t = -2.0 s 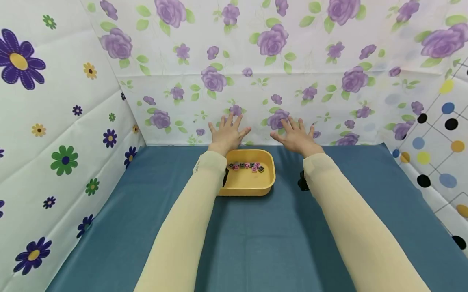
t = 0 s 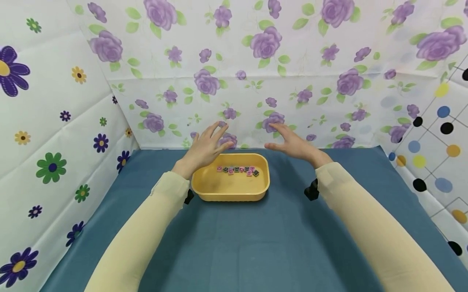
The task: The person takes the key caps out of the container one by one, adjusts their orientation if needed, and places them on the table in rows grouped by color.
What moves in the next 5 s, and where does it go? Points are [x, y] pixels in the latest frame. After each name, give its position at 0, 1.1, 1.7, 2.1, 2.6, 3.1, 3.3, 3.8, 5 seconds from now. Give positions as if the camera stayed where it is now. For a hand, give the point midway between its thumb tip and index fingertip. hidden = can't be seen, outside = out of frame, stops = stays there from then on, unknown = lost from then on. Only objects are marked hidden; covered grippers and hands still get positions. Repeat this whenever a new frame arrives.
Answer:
right hand: [264, 134] [256, 143] [253, 146] [253, 147] [254, 148] [249, 149] [248, 150] [245, 151] [239, 155]

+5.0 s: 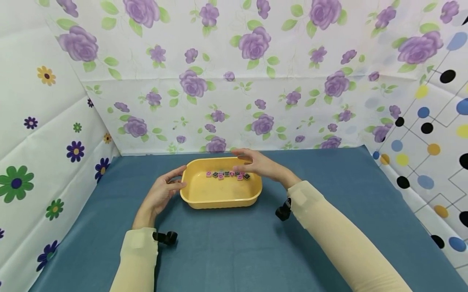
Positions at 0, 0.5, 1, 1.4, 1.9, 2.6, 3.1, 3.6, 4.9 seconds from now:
right hand: [229, 159] [227, 162] [226, 165] [225, 165] [224, 166] [216, 167] [213, 168] stops

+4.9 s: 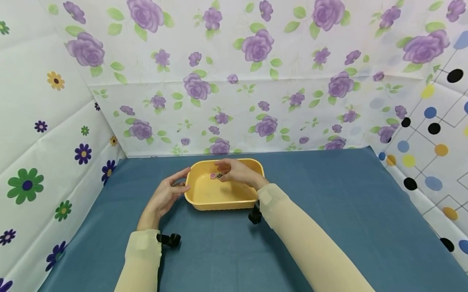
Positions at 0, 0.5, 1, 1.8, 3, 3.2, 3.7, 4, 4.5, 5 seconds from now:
right hand: [215, 171] [218, 173] [218, 177] [219, 183] [222, 179] [223, 179] [222, 180] [222, 182] [222, 182] [224, 174]

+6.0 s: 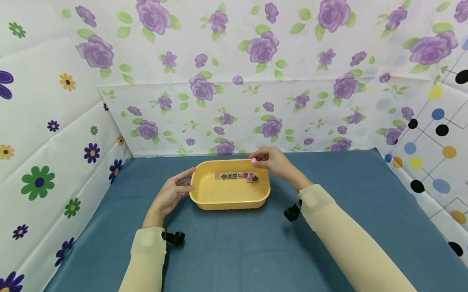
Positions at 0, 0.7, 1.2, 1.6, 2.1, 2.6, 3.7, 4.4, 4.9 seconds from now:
pink key cap: [254, 161] [282, 159] [303, 162] [319, 163] [333, 166] [338, 168] stops
right hand: [247, 160] [276, 159] [298, 161] [313, 161] [327, 165] [332, 167] stops

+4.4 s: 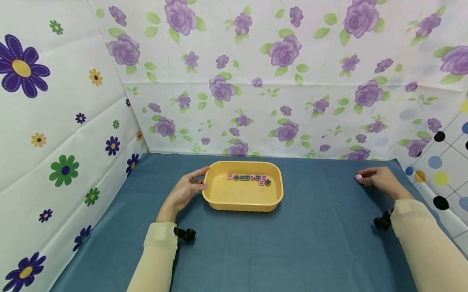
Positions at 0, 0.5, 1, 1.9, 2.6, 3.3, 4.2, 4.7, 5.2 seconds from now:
right hand: [351, 175] [351, 175] [352, 162] [311, 143] [284, 146] [262, 152] [240, 161] [233, 163] [227, 167]

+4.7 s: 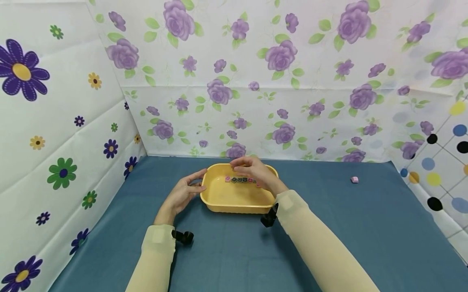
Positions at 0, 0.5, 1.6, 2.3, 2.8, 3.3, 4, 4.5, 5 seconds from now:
right hand: [231, 165] [225, 169] [225, 179] [223, 186] [222, 187] [226, 184] [229, 178] stops

